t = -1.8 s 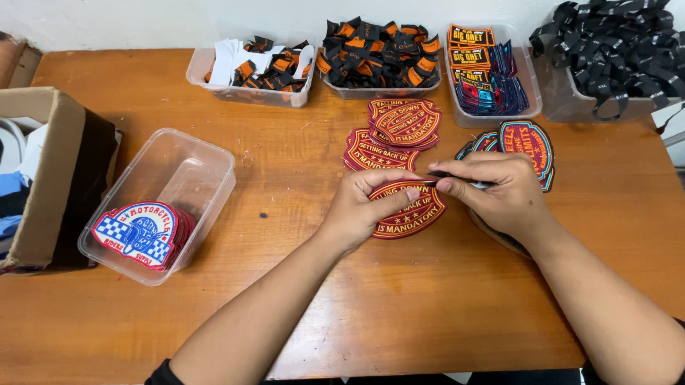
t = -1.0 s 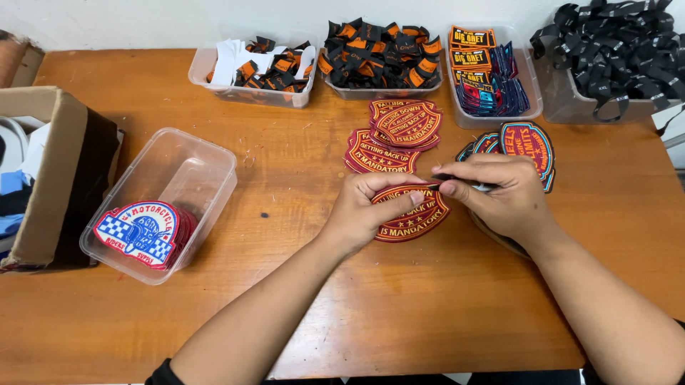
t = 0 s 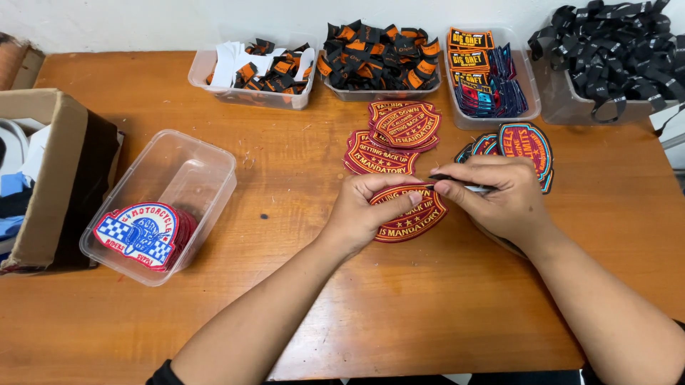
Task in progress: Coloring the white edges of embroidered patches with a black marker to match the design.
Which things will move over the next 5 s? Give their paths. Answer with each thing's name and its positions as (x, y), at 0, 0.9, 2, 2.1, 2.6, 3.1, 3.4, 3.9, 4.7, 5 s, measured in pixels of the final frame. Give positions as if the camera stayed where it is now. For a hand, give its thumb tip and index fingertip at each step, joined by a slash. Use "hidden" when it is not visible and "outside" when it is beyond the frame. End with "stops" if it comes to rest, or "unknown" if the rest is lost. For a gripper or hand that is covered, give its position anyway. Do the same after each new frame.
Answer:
red and gold embroidered patch: (408, 212) (411, 221) (405, 209) (405, 208) (405, 210) (404, 210) (405, 209) (404, 210) (415, 214) (423, 194)
black thread snips: (464, 184) (465, 191) (457, 184) (460, 183) (453, 186) (452, 186) (455, 183) (452, 185) (463, 190) (482, 174)
left hand: (420, 198)/(420, 178) (424, 207)/(426, 187) (416, 193)/(416, 173) (415, 192)/(415, 173) (415, 194)/(416, 173) (415, 194)/(413, 172) (414, 192)/(414, 172) (415, 193)/(413, 170) (394, 170)/(425, 173) (413, 178)/(432, 189)
right hand: (433, 182)/(433, 174) (437, 194)/(434, 184) (437, 180)/(434, 177) (437, 182)/(435, 169) (434, 184)/(430, 179) (432, 183)/(429, 183) (435, 179)/(434, 179) (433, 184)/(432, 179) (431, 187)/(439, 186) (454, 161)/(456, 173)

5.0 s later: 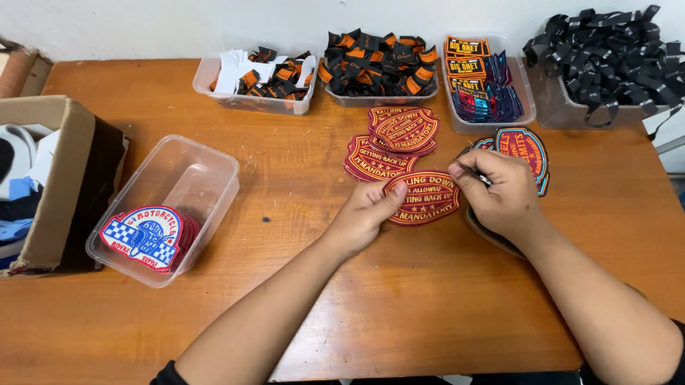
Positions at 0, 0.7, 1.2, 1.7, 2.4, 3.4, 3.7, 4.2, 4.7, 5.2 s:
red and gold embroidered patch: (422, 198) (419, 195) (413, 207) (413, 212) (407, 192) (414, 206) (413, 210) (415, 208) (409, 188) (412, 189)
black thread snips: (479, 178) (472, 174) (451, 188) (451, 185) (473, 190) (451, 196) (450, 196) (452, 192) (484, 185) (490, 180)
left hand: (412, 182)/(430, 193) (414, 185)/(413, 162) (414, 188)/(420, 176) (398, 176)/(419, 178) (400, 179)/(410, 173) (423, 206)/(428, 211) (427, 212)/(428, 222) (423, 209)/(428, 212) (412, 194)/(416, 179) (424, 205)/(424, 181)
right hand: (452, 165)/(454, 177) (450, 167)/(454, 179) (434, 185)/(442, 188) (436, 185)/(440, 187) (428, 212)/(454, 180) (436, 194)/(434, 182) (433, 194)/(431, 182) (434, 189)/(434, 177) (445, 194)/(455, 166) (451, 180)/(452, 184)

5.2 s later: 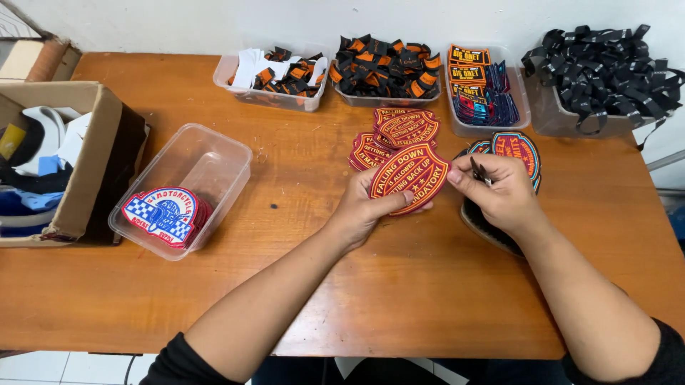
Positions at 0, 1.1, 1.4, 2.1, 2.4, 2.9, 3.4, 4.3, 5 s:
red and gold embroidered patch: (409, 179) (417, 227) (418, 228) (418, 226) (417, 220) (424, 212) (426, 216) (421, 227) (420, 225)
black thread snips: (481, 173) (469, 186) (466, 193) (463, 190) (470, 181) (447, 187) stops
left hand: (419, 191)/(421, 171) (424, 198)/(430, 190) (429, 197)/(434, 188) (428, 200)/(432, 188) (420, 197)/(421, 182) (424, 193)/(423, 178) (424, 195)/(423, 180) stops
right hand: (445, 172)/(446, 176) (439, 185)/(435, 184) (431, 201)/(431, 193) (436, 189)/(435, 192) (451, 177)/(439, 172) (449, 172)/(449, 194) (446, 169)/(454, 197) (442, 171)/(461, 195) (443, 169)/(461, 195)

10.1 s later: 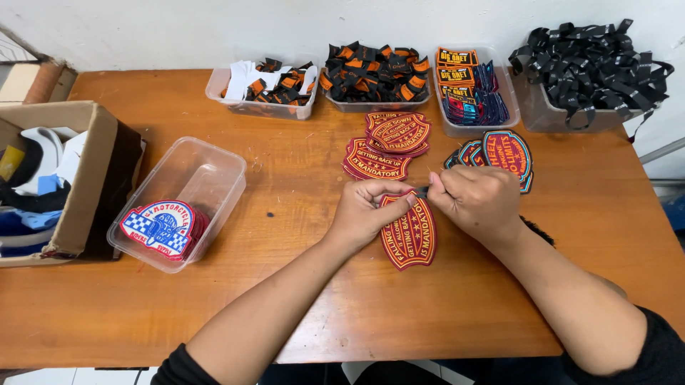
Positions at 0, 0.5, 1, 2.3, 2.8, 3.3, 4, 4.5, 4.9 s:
red and gold embroidered patch: (408, 230) (407, 230) (409, 222) (411, 196) (379, 191) (353, 257) (351, 252) (355, 262) (349, 257)
black thread snips: (432, 191) (432, 192) (453, 177) (475, 172) (455, 206) (410, 233) (411, 225) (409, 228) (413, 230)
left hand: (415, 198)/(414, 185) (412, 201)/(412, 188) (408, 192)/(412, 181) (415, 191)/(413, 187) (389, 188)/(386, 189) (355, 259)/(352, 246) (351, 258)/(351, 248) (357, 258)/(350, 245) (336, 249)/(342, 237)
right hand: (434, 173)/(457, 197) (435, 173)/(459, 197) (445, 165)/(450, 178) (458, 150)/(447, 162) (417, 198)/(425, 195) (386, 228)/(390, 245) (383, 238)/(384, 232) (386, 232)/(383, 237) (386, 233)/(386, 240)

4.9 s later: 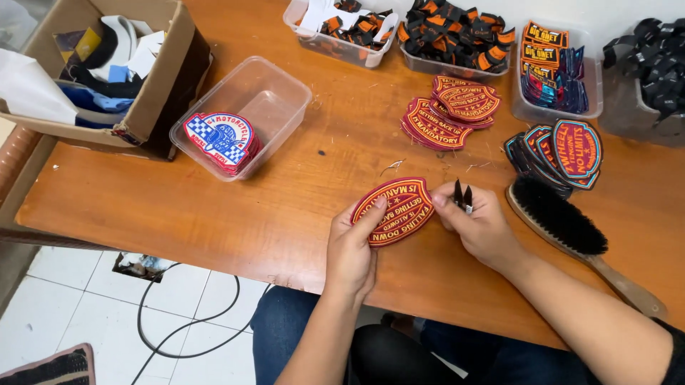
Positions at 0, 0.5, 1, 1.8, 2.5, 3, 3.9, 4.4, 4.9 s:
red and gold embroidered patch: (393, 211) (411, 229) (415, 228) (412, 235) (411, 236) (412, 235) (413, 220) (415, 219) (423, 211)
black thread snips: (463, 200) (476, 192) (467, 206) (445, 212) (444, 213) (461, 203) (468, 199) (467, 208) (474, 258)
left hand: (388, 196)/(393, 188) (423, 224)/(418, 201) (422, 226)/(422, 204) (420, 232)/(420, 204) (421, 233)/(421, 205) (420, 229)/(418, 201) (382, 206)/(395, 195) (411, 211)/(405, 193) (409, 193)/(422, 196)
right hand: (434, 197)/(431, 204) (444, 209)/(443, 184) (446, 218)/(443, 190) (445, 191)/(470, 223) (441, 192)/(468, 224) (471, 178)/(474, 217) (442, 190)/(437, 204) (429, 208)/(434, 198) (449, 232)/(441, 232)

